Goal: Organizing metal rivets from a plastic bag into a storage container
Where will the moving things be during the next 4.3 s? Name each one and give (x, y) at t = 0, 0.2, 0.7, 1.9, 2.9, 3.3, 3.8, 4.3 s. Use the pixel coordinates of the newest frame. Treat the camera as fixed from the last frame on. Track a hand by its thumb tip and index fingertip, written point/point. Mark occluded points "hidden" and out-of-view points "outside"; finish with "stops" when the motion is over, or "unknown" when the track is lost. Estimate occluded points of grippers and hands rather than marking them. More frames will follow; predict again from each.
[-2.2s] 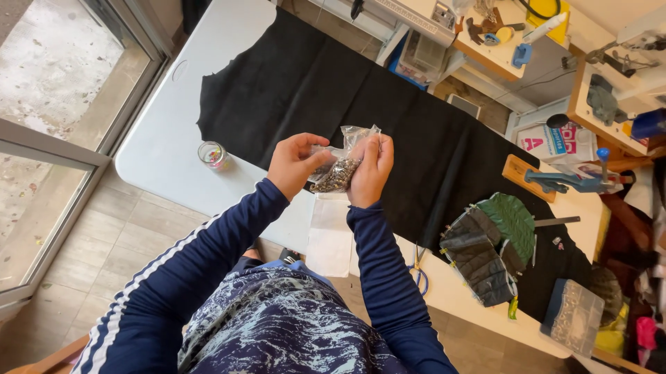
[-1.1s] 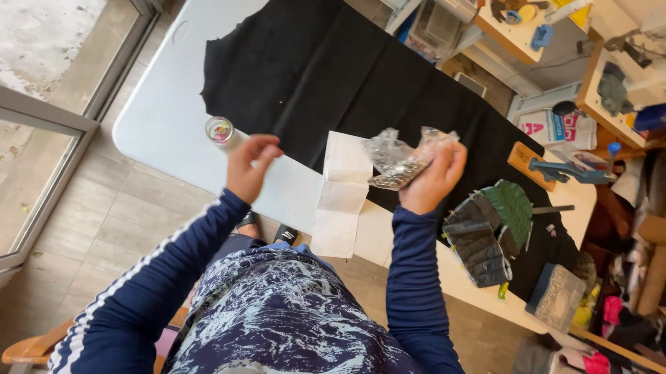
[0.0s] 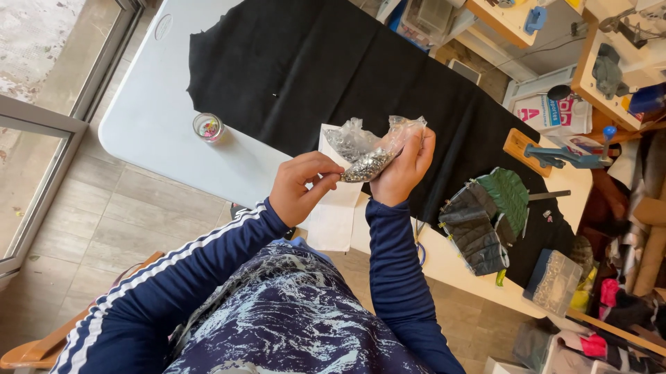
larger clear bag of shiny rivets: (369, 164) (372, 162) (372, 161) (382, 156) (396, 149) (390, 149) (374, 148) (367, 159)
smaller clear bag of rivets: (349, 140) (350, 137) (350, 135) (356, 125) (365, 111) (361, 110) (353, 113) (335, 127)
left hand: (339, 174)/(343, 171) (337, 171)/(343, 170) (338, 174)/(342, 172) (347, 163)/(357, 165) (368, 160)/(373, 154) (361, 154)/(365, 151) (352, 157)/(348, 145) (349, 169)/(349, 171)
right hand: (417, 130)/(407, 137) (420, 128)/(409, 135) (419, 129)/(411, 133) (420, 138)/(413, 144) (438, 129)/(430, 132) (429, 126)/(422, 133) (415, 127)/(408, 136) (400, 124)/(389, 141)

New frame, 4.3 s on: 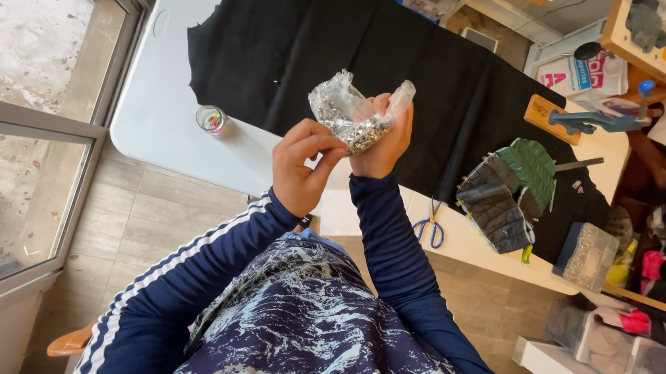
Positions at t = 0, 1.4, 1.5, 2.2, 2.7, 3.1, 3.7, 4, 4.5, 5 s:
larger clear bag of shiny rivets: (366, 133) (334, 131) (336, 133) (331, 135) (334, 136) (332, 135) (325, 146) (328, 145) (332, 148) (327, 165)
smaller clear bag of rivets: (333, 102) (309, 112) (313, 113) (316, 113) (327, 109) (324, 107) hidden hidden hidden hidden
left hand: (346, 143)/(346, 145) (292, 126)/(295, 136) (295, 129)/(300, 138) (302, 121)/(304, 121) (297, 119)/(314, 116) (311, 116)/(313, 120) (314, 117)/(314, 115) (321, 112)/(317, 116) (238, 113)/(235, 113) (237, 140)/(232, 127)
right hand: (401, 93)/(390, 113) (380, 104)/(373, 115) (385, 105)/(378, 116) (390, 116)/(362, 87) (359, 102)/(361, 123) (356, 98)/(364, 123) (322, 120)/(351, 128) (321, 118)/(354, 125) (334, 128)/(363, 135) (330, 149)/(353, 158)

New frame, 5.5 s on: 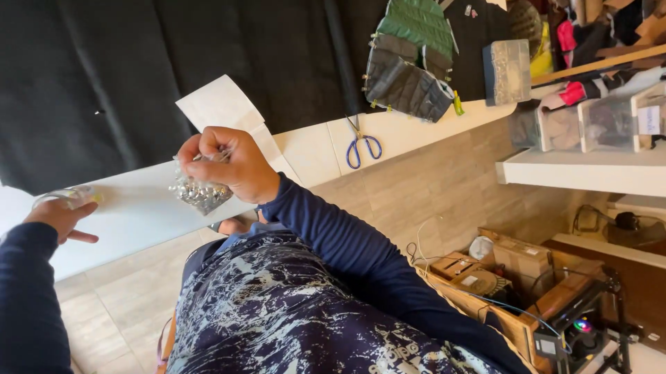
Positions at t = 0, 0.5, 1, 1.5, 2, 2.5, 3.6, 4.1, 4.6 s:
larger clear bag of shiny rivets: (203, 190) (279, 177) (394, 197) (506, 182) (533, 119) (524, 67) (481, 55) (490, 66) (527, 44)
smaller clear bag of rivets: hidden hidden hidden hidden hidden hidden (565, 30) (567, 13) (567, 13)
left hand: (82, 212)/(96, 200) (226, 169)/(223, 156) (391, 180)/(394, 178) (510, 169)/(508, 169) (526, 109)/(529, 109) (509, 57)/(514, 55) (466, 46)/(468, 45) (472, 58)/(473, 56) (512, 31)/(512, 29)
right hand: (189, 168)/(221, 161) (276, 154)/(308, 155) (395, 176)/(414, 178) (509, 166)/(519, 174) (544, 106)/(552, 116) (546, 50)/(542, 51) (498, 61)/(500, 62) (463, 15)/(467, 13) outside

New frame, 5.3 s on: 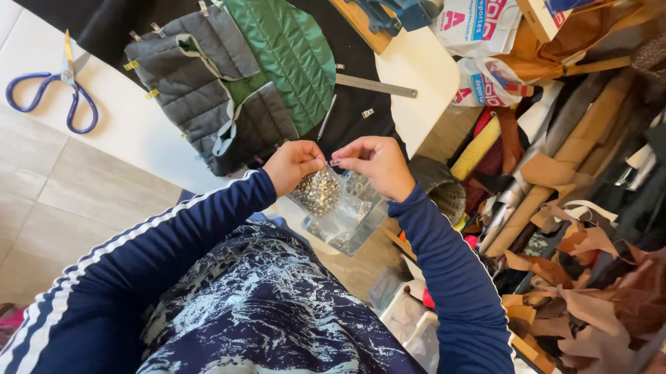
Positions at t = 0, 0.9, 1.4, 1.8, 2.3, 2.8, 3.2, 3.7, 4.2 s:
larger clear bag of shiny rivets: (317, 191) (321, 192) (321, 191) (319, 193) (316, 183) (327, 169) (329, 191) (312, 190) (327, 189)
small pink sewing clip: (333, 163) (327, 165) (326, 164) (325, 166) (320, 151) (308, 141) hidden hidden hidden
left hand: (323, 164)/(326, 163) (325, 166)/(327, 166) (324, 164)/(327, 163) (324, 170)/(328, 153) (318, 159)/(324, 139) (303, 139)/(313, 127) (331, 191)/(334, 181) (309, 176)/(322, 176) (334, 188)/(316, 188)
right hand: (338, 165)/(337, 153) (333, 167)/(338, 159) (332, 166)/(341, 161) (333, 166)/(342, 160) (364, 145)/(361, 138) (355, 186)/(355, 183) (338, 192)/(339, 187) (332, 195)/(337, 188) (336, 185)/(332, 188)

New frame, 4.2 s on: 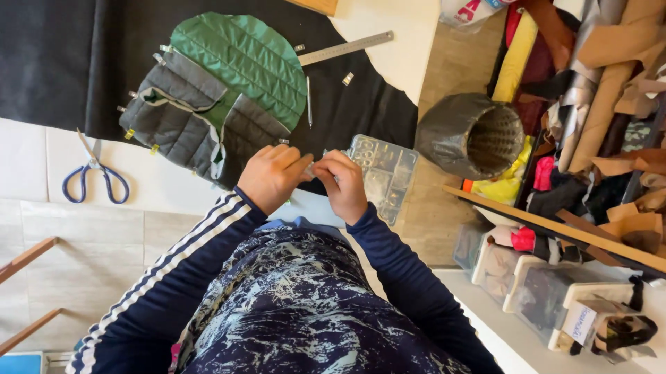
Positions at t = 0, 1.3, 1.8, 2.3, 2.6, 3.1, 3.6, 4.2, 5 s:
larger clear bag of shiny rivets: (310, 169) (300, 167) (302, 170) (307, 136) (342, 104) (329, 111) stops
smaller clear bag of rivets: (336, 160) (336, 160) (336, 160) (339, 164) (341, 172) (335, 179) (319, 180) (307, 195) (273, 171)
small yellowish sewing clip: (348, 78) (307, 166) hidden hidden hidden (309, 107) stops
small clear sewing clip: (300, 47) (300, 47) (300, 47) (300, 47) (300, 47) (300, 47) (300, 47) (300, 47) (281, 147)
left hand: (310, 165)/(296, 172) (301, 166)/(288, 176) (303, 168)/(289, 176) (310, 138)/(298, 140) (343, 109)/(339, 109) (309, 137)/(304, 124) (313, 173)/(318, 162) (304, 196)/(296, 198) (273, 175)/(263, 180)
right hand: (313, 162)/(312, 167) (302, 166)/(328, 177) (337, 145)/(343, 126) (339, 175)/(350, 180) (346, 181)/(349, 184) (347, 189)/(347, 190) (325, 183)/(324, 171) (318, 113)/(317, 112) (281, 144)/(288, 145)

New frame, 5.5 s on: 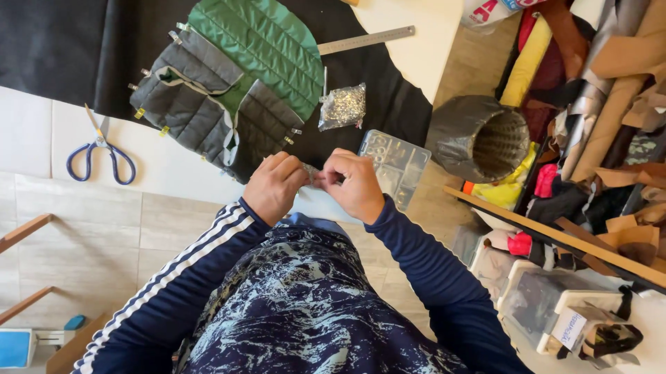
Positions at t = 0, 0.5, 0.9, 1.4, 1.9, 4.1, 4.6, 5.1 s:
larger clear bag of shiny rivets: (342, 107) (331, 113) (351, 156) (441, 242) (538, 300) hidden hidden hidden
smaller clear bag of rivets: (311, 176) (296, 183) (302, 145) (443, 223) hidden hidden hidden hidden
small pink sewing clip: (359, 125) (345, 143) (331, 160) hidden hidden hidden hidden hidden
small clear sewing clip: (319, 179) (300, 159) (284, 143) (436, 210) hidden hidden hidden hidden
left hand: (313, 175)/(301, 179) (286, 181)/(275, 185) (283, 144)/(277, 151) (429, 209)/(434, 216) (551, 284)/(547, 280) outside (520, 51)/(505, 48) (372, 190)/(360, 205)
right hand: (315, 176)/(328, 184) (338, 108)/(335, 91) (362, 156)/(366, 153) (467, 254)/(459, 255) (546, 297)/(542, 290) unknown

